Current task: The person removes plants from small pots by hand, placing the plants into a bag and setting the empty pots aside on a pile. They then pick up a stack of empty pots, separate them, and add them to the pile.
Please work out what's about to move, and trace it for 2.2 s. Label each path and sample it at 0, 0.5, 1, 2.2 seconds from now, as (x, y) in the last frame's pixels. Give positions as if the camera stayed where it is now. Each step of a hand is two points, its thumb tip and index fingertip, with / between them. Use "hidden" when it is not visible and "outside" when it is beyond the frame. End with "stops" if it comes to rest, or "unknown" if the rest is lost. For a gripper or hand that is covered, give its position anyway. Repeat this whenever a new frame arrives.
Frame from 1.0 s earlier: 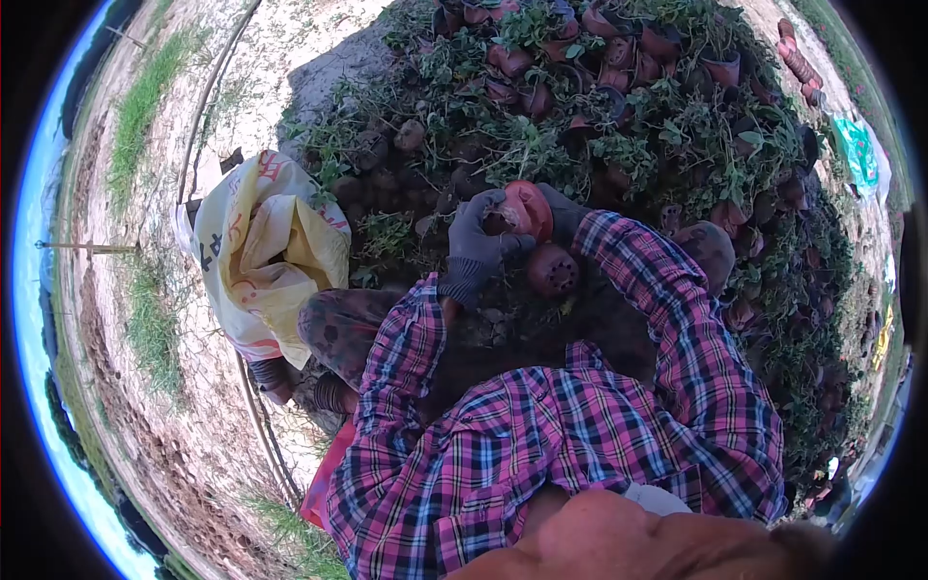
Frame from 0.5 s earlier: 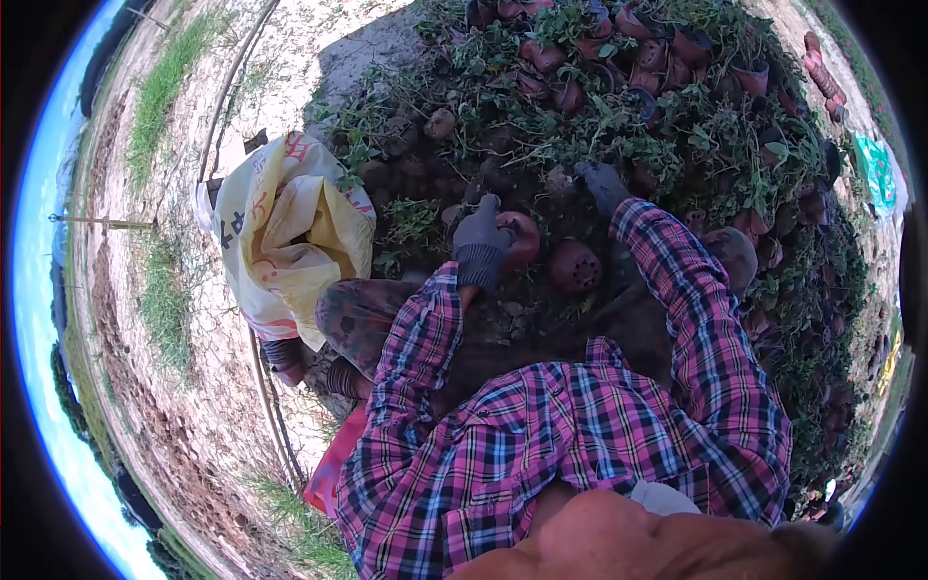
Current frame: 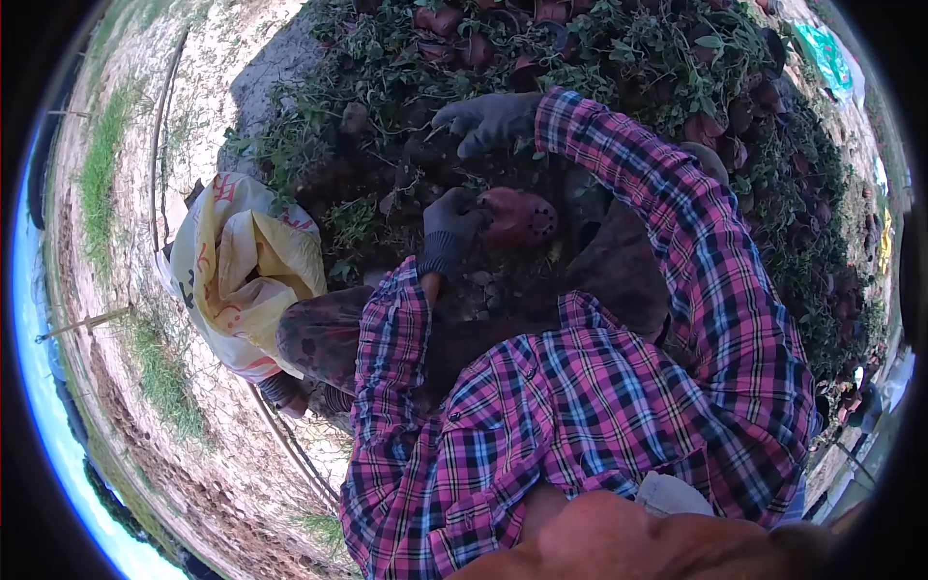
small reddish plastic pot: (500, 217) (536, 217) stops
left hand: (487, 216)/(476, 205) (547, 243)/(545, 203) (344, 160)/(327, 109) (233, 244)/(205, 213)
right hand: (460, 164)/(435, 132) (545, 238)/(535, 205) (600, 75)/(591, 58) (565, 52)/(556, 44)

